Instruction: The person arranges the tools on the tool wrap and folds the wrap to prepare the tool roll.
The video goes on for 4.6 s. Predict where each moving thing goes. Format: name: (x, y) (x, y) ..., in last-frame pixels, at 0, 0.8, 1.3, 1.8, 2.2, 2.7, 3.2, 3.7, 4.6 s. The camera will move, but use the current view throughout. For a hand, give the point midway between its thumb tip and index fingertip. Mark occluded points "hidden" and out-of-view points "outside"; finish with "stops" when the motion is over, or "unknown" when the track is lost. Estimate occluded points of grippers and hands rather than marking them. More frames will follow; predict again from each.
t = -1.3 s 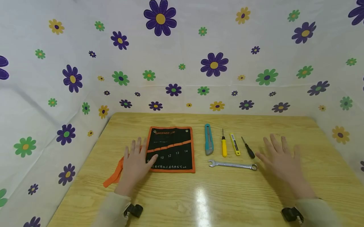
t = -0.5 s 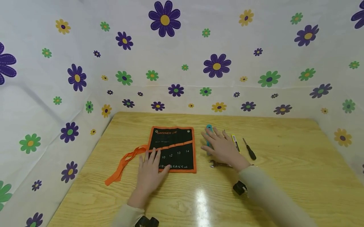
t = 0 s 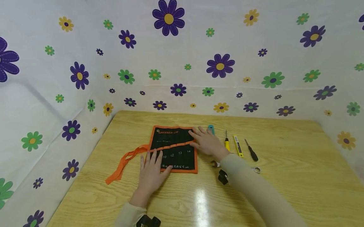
left hand: (169, 157) (166, 154) (164, 151) (164, 149) (164, 147) (164, 146) (163, 145) (165, 143) (168, 140)

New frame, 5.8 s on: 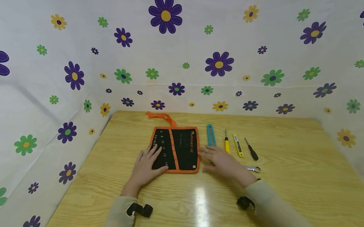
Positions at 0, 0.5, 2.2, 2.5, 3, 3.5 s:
teal utility knife: (212, 139) (212, 139) (217, 141) (210, 148) (202, 159) (198, 163)
right hand: (200, 159) (208, 148) (230, 138) (226, 142) (217, 150) (212, 153)

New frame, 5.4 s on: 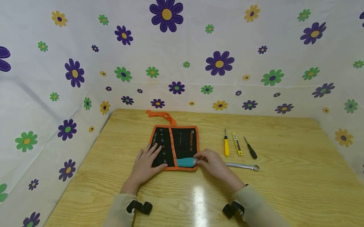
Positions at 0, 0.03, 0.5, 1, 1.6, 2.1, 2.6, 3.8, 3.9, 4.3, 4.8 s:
yellow-handled screwdriver: (226, 144) (226, 144) (226, 144) (226, 144) (226, 144) (226, 144) (225, 145) (213, 142) (210, 143) (199, 150) (193, 152)
right hand: (196, 158) (195, 158) (190, 159) (189, 159) (199, 154) (219, 139) (223, 136) (209, 141) (206, 142) (197, 149) (191, 152)

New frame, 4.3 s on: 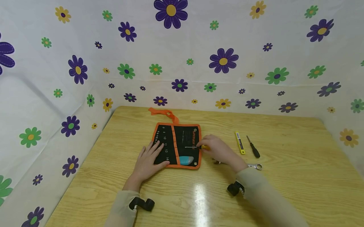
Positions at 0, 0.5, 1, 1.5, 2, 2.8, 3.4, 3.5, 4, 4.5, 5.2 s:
yellow-handled screwdriver: (203, 148) (197, 149) (188, 151) (182, 152) (186, 153) (186, 151) (181, 152) stops
right hand: (200, 148) (193, 151) (186, 152) (181, 152) (190, 152) (191, 150) (185, 150) (185, 150) (179, 152) (185, 151) (218, 156)

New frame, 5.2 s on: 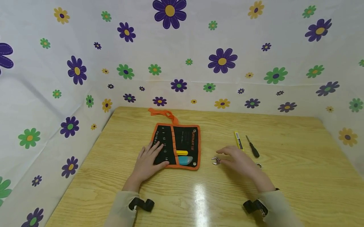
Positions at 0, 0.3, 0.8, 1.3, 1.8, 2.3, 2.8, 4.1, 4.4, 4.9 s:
silver combination wrench: (218, 161) (218, 161) (222, 162) (222, 162) (221, 162) (221, 156) (226, 150) (218, 149) (215, 147) (208, 139)
right hand: (218, 155) (226, 158) (223, 160) (223, 161) (223, 161) (222, 156) (219, 148) (222, 139) (223, 135) (219, 133)

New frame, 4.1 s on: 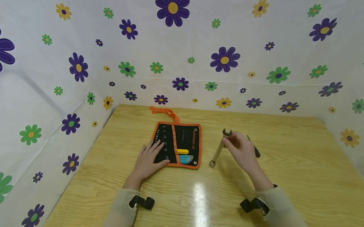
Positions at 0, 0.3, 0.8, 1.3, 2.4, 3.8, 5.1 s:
silver combination wrench: (220, 149) (217, 146) (209, 138) (199, 139) (196, 142) (190, 144) (183, 143)
right hand: (223, 138) (224, 134) (221, 133) (212, 135) (207, 139) (201, 143) (195, 143)

